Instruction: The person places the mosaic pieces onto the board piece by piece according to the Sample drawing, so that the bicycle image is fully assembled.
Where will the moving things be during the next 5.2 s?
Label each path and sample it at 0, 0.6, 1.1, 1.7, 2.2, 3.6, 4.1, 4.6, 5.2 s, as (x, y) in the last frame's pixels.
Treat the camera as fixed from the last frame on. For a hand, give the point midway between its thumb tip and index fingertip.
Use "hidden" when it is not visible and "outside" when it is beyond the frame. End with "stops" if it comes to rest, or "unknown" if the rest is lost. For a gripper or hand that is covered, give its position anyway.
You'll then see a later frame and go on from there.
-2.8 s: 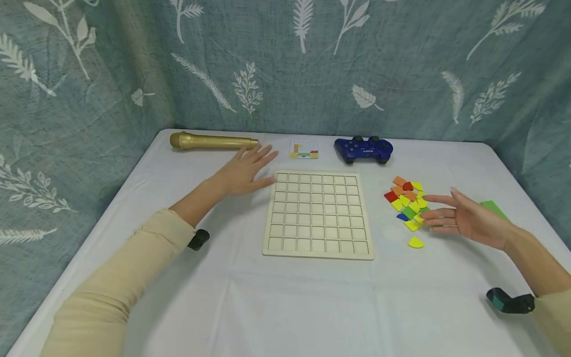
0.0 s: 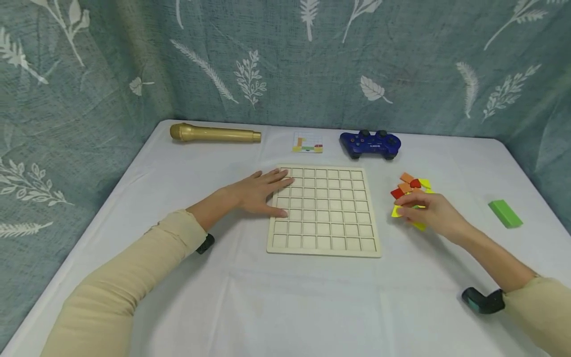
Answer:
yellow quarter-circle mosaic piece: (397, 211) (374, 199) (352, 194) (327, 189) (315, 192) (310, 194) stops
right hand: (380, 207) (356, 195) (337, 189) (314, 186) (303, 189) (311, 182) (358, 172) (399, 169) (402, 180)

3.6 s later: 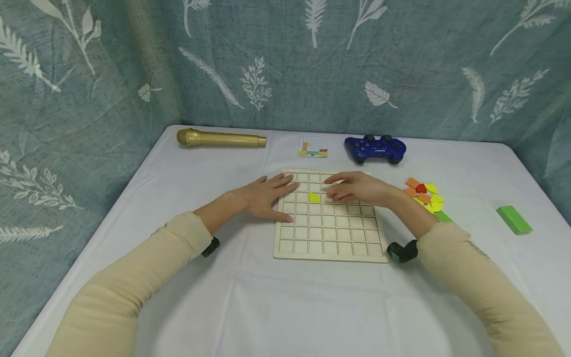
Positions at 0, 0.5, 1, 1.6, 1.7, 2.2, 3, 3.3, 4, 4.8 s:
orange square mosaic piece: (424, 198) (424, 198) (424, 198) (424, 198) (424, 198) (424, 199) (425, 198) (425, 197) (415, 188) (362, 190)
right hand: (316, 186) (362, 176) (404, 174) (407, 184) (406, 187) (404, 192) (402, 195) (402, 194) (396, 185) (350, 187)

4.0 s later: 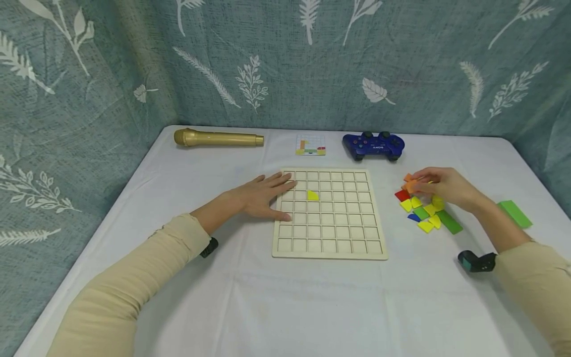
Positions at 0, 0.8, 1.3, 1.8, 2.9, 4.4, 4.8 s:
orange square mosaic piece: (413, 185) (360, 188) (327, 193) (313, 193) (303, 194) stops
right hand: (394, 182) (348, 185) (316, 189) (302, 189) (295, 186) (286, 182) (288, 181)

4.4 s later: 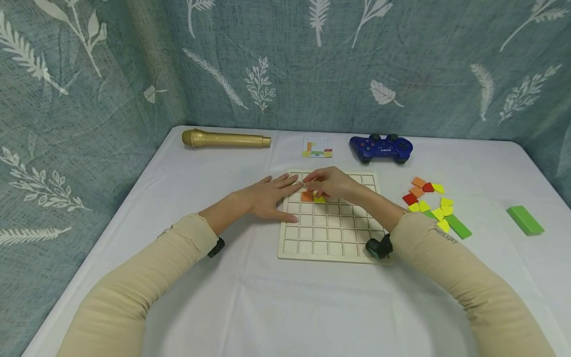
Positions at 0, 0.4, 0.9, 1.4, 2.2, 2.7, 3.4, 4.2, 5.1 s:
orange square mosaic piece: (417, 191) (417, 191) (417, 191) (417, 191) (417, 191) (417, 191) (416, 191) (417, 188) (386, 191)
right hand: (293, 184) (295, 182) (318, 178) (362, 172) (407, 166) (404, 179) (397, 187) (396, 187) (373, 188)

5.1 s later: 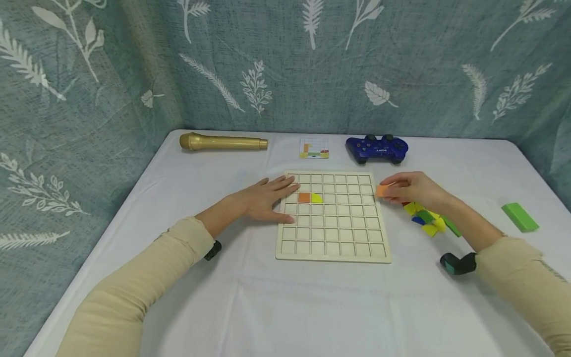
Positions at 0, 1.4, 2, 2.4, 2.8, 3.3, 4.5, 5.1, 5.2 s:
orange square mosaic piece: (382, 190) (310, 206) (304, 208) stops
right hand: (369, 188) (300, 203) (294, 203) (298, 199) (330, 191) (375, 170) (392, 171) stops

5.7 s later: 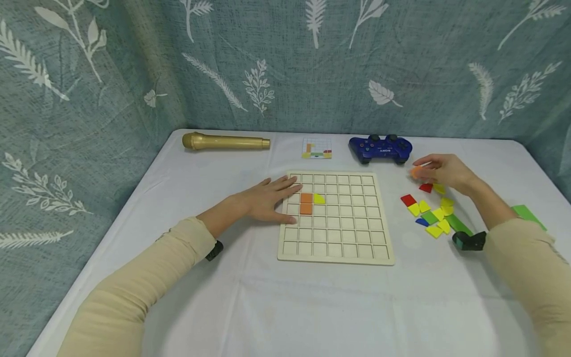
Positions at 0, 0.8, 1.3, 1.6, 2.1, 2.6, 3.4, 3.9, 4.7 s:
orange square mosaic piece: (416, 172) (384, 191) (358, 204) (340, 211) (318, 219) (308, 219) stops
right hand: (397, 170) (370, 188) (347, 201) (329, 207) (307, 214) (298, 215) (296, 210) (306, 207) (383, 183)

